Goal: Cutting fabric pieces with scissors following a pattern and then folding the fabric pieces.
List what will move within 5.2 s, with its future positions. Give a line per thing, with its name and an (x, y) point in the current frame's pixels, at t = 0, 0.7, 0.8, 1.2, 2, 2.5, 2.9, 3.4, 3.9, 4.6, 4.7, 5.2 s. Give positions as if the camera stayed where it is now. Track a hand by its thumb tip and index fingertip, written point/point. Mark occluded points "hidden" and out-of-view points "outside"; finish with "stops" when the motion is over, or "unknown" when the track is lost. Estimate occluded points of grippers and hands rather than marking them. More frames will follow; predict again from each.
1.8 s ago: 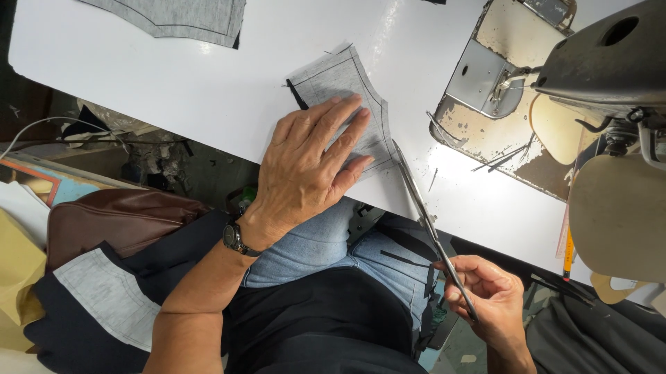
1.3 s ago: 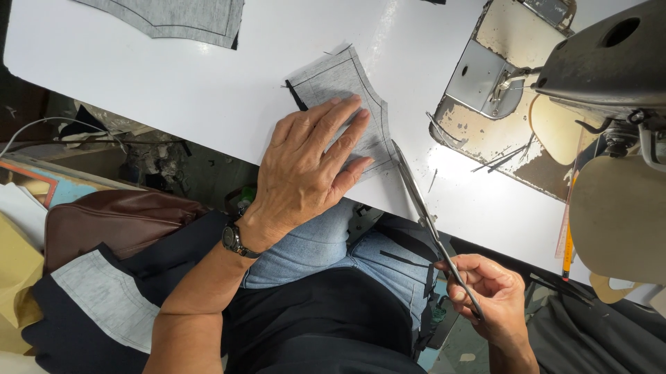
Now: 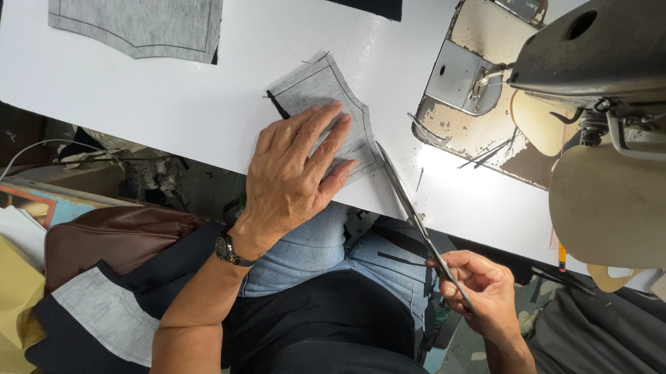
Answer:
large metal tailor's scissors: (418, 222) (418, 236) (414, 235) (402, 237) (402, 235) (403, 236) (406, 241) (403, 231) (399, 232) (403, 227) stops
grey and black stitched fabric piece: (323, 126) (330, 131) (328, 137) (321, 143) stops
left hand: (356, 157)/(348, 118) (337, 166)/(353, 137) (322, 165)/(349, 147) (328, 167)/(335, 159) (323, 168)/(341, 154) (321, 165)/(340, 156) stops
right hand: (442, 286)/(432, 262) (467, 289)/(434, 279) (469, 282)/(431, 279) (469, 271)/(423, 280) (431, 297)/(421, 275) (433, 299)/(423, 279) (458, 294)/(431, 283) (432, 293)/(421, 275) (427, 295)/(417, 278) (443, 286)/(422, 274) (436, 290)/(419, 274) (428, 292)/(419, 274)

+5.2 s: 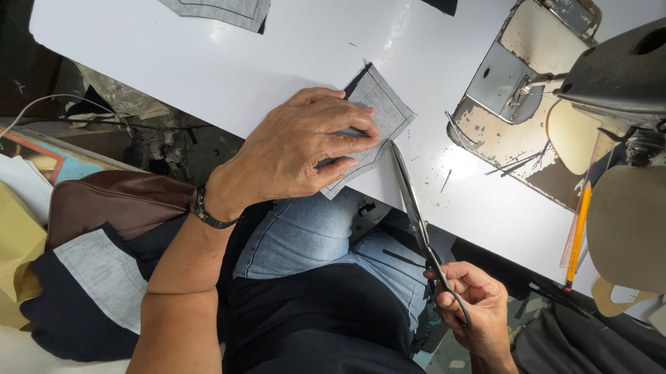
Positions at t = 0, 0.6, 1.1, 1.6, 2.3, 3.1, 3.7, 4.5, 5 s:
large metal tailor's scissors: (419, 229) (424, 232) (421, 223) (420, 224) (411, 246) (406, 246) stops
right hand: (440, 294)/(430, 275) (478, 286)/(442, 282) (443, 288)/(430, 270) (440, 289)/(429, 274) (450, 307)/(427, 293) (426, 309)/(416, 291) stops

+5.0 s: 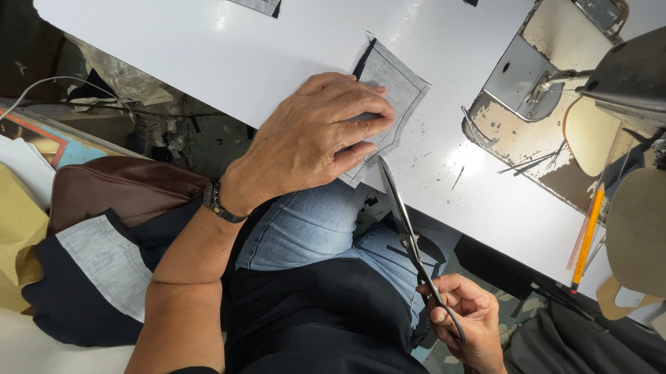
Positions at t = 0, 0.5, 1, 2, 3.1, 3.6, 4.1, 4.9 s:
left hand: (373, 145)/(390, 126) (371, 148)/(389, 126) (371, 148)/(390, 124) (372, 148)/(391, 123) (359, 155)/(377, 130) (361, 153)/(378, 127) (360, 153)/(378, 127) (346, 149)/(375, 136)
right hand: (430, 308)/(421, 289) (435, 306)/(423, 289) (434, 307)/(424, 291) (431, 311)/(422, 296) (434, 309)/(423, 293) (433, 311)/(425, 293) (443, 314)/(427, 296) (465, 316)/(435, 304)

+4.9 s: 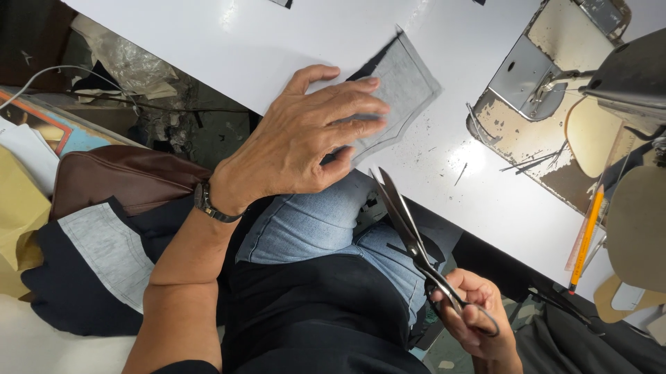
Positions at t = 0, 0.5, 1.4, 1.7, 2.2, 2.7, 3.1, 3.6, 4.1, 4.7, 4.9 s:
large metal tailor's scissors: (415, 250) (420, 239) (414, 238) (414, 238) (414, 238) (415, 238) (414, 238) (414, 237) (413, 237) (524, 230) (571, 211)
grey and black stitched fabric piece: (379, 101) (375, 114) (377, 114) (378, 113) (378, 113) (378, 112) (378, 112) (379, 112) (377, 112) (379, 116) (389, 115)
left hand: (353, 141)/(382, 129) (341, 141)/(366, 150) (342, 141)/(368, 150) (340, 141)/(368, 149) (342, 142)/(368, 149) (342, 142)/(368, 149) (341, 140)/(367, 149) (341, 141)/(368, 149) (340, 139)/(366, 149) (377, 137)/(392, 123) (377, 86)/(374, 42)
right hand: (465, 310)/(436, 299) (464, 300)/(437, 286) (436, 306)/(428, 285) (435, 305)/(430, 287) (434, 308)/(428, 291) (435, 306)/(429, 290) (435, 308)/(430, 291) (435, 307)/(428, 288) (431, 306)/(428, 292) (490, 283)/(509, 272) (527, 259)/(548, 253)

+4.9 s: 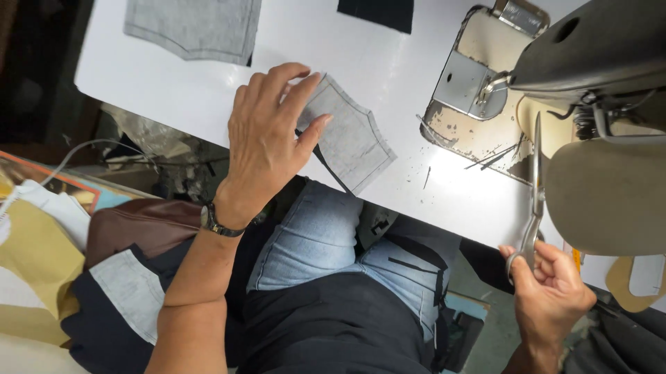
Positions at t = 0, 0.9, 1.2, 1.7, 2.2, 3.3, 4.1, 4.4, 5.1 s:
large metal tailor's scissors: (537, 195) (543, 149) stops
grey and black stitched fabric piece: (342, 134) (375, 151) (403, 188) (390, 177) (392, 183) (382, 194) (387, 200) (388, 200) (394, 201)
left hand: (328, 113)/(316, 79) (345, 132)/(343, 113) (435, 230)/(430, 186) (385, 165)/(390, 136) (402, 158)/(425, 148) (389, 163)/(398, 149) (391, 170)/(395, 169) (392, 171)/(394, 171) (397, 173)/(403, 172)
right hand: (515, 250)/(535, 241) (385, 245)/(437, 196) (408, 183)/(432, 159) (429, 152)/(436, 123) (409, 159)/(433, 130) (391, 165)/(400, 149) (396, 168)/(402, 162) (397, 172)/(402, 165) (403, 175)/(410, 171)

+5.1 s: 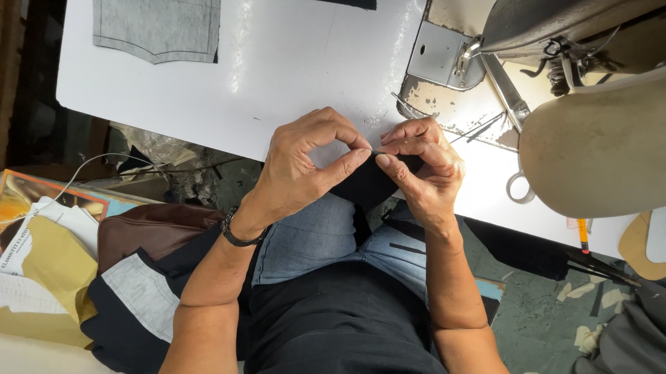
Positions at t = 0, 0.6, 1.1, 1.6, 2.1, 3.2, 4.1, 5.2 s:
grey and black stitched fabric piece: (368, 183) (364, 185) (363, 191) (366, 192) (367, 187) (359, 170) (345, 174) (358, 184)
left hand: (366, 154)/(369, 152) (369, 160)/(372, 161) (370, 160)/(373, 161) (370, 160)/(372, 161) (376, 181)/(377, 156) (369, 148)/(371, 140) (362, 148)/(366, 143) (366, 159)/(370, 154)
right hand: (377, 156)/(385, 151) (375, 163)/(380, 158) (379, 161)/(383, 161) (380, 162)/(383, 162) (388, 153)/(391, 153) (374, 152)/(386, 145) (370, 154)/(361, 156) (372, 157)/(376, 153)

